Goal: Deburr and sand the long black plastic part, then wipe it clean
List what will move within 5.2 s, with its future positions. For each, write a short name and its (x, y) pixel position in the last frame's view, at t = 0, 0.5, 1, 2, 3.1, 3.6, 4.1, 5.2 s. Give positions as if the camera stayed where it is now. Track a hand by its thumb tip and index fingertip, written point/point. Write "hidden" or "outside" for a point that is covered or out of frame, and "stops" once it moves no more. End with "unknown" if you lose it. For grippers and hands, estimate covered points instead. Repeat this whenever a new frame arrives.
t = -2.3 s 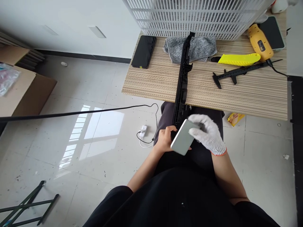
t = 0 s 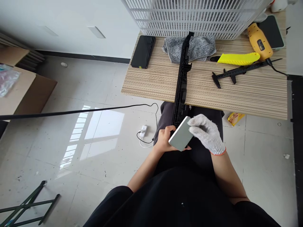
grey and white sanding block: (182, 134) (181, 135) (180, 146) (180, 138) (187, 129) (186, 131) (187, 130) (184, 147)
left hand: (185, 141)/(176, 131) (186, 141)/(176, 130) (185, 140)/(176, 130) (181, 138)/(175, 131) (190, 148)/(175, 130) (185, 140)/(175, 130) (187, 142)/(176, 130) (184, 141)/(175, 130)
right hand: (188, 133)/(186, 129) (187, 132)/(187, 128) (184, 138)/(184, 133) (184, 149)/(182, 125) (187, 135)/(187, 112) (185, 139)/(183, 116) (186, 138)/(184, 115) (186, 145)/(181, 124)

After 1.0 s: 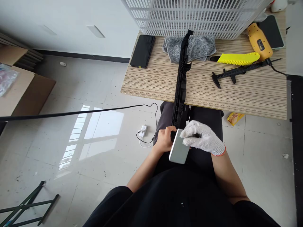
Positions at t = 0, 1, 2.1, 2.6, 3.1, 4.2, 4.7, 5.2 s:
grey and white sanding block: (180, 146) (180, 138) (188, 129) (186, 131) (188, 130) (184, 147) stops
left hand: (185, 140)/(176, 130) (181, 138)/(175, 131) (190, 148)/(175, 130) (185, 141)/(175, 130) (187, 142)/(176, 130) (184, 141)/(175, 130) stops
right hand: (184, 138)/(184, 133) (184, 149)/(182, 125) (187, 135)/(188, 112) (185, 139)/(183, 116) (187, 138)/(184, 115) (186, 145)/(181, 124) stops

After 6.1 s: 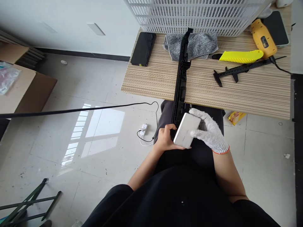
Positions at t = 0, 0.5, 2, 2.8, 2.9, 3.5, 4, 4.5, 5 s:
grey and white sanding block: (187, 131) (186, 139) (186, 131) (188, 132) (185, 148) (182, 137) (184, 146) (184, 144) (187, 130)
right hand: (186, 138)/(183, 117) (187, 142)/(181, 122) (187, 130)/(187, 117) (188, 131)/(184, 121) (185, 136)/(182, 126) (184, 130)/(184, 118) (184, 135)/(183, 123) (185, 137)/(183, 125) (191, 126)/(187, 120)

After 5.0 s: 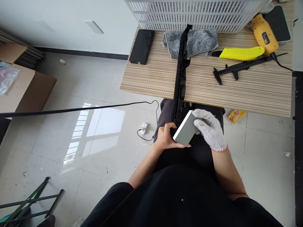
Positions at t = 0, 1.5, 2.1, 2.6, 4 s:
long black plastic part: (180, 81) (179, 81) (179, 81) (180, 82) (179, 88)
grey and white sanding block: (187, 129) (182, 145) (181, 144) (181, 147) (205, 88)
right hand: (190, 125)/(186, 119) (183, 135)/(180, 128) (183, 134)/(180, 128) (183, 136)/(181, 129) (201, 116)/(204, 99)

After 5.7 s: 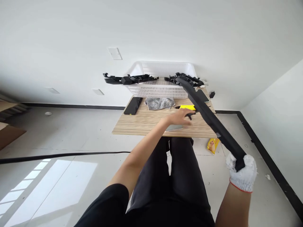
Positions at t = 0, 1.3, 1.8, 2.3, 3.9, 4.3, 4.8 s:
long black plastic part: hidden (177, 111) (169, 118) (190, 117) (208, 112) stops
yellow corded rotary tool: (197, 98) (197, 98) (197, 98) (233, 110) (227, 124) (227, 124) (224, 125)
left hand: (191, 124)/(195, 113) (140, 120)/(143, 131) (130, 132)/(133, 143) (157, 129)/(163, 139) (187, 115)/(188, 125) stops

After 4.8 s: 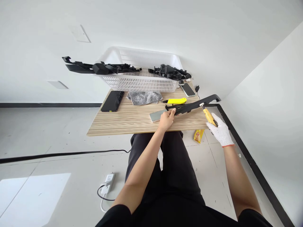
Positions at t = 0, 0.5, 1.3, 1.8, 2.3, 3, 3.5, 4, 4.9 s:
yellow corded rotary tool: (209, 117) (213, 113) (203, 117) (220, 107) (213, 112) (201, 119) (218, 112) (206, 115) hidden
right hand: (207, 122)/(211, 113) (210, 119)/(215, 110) (203, 123)/(206, 114) (218, 112)/(222, 106) unknown

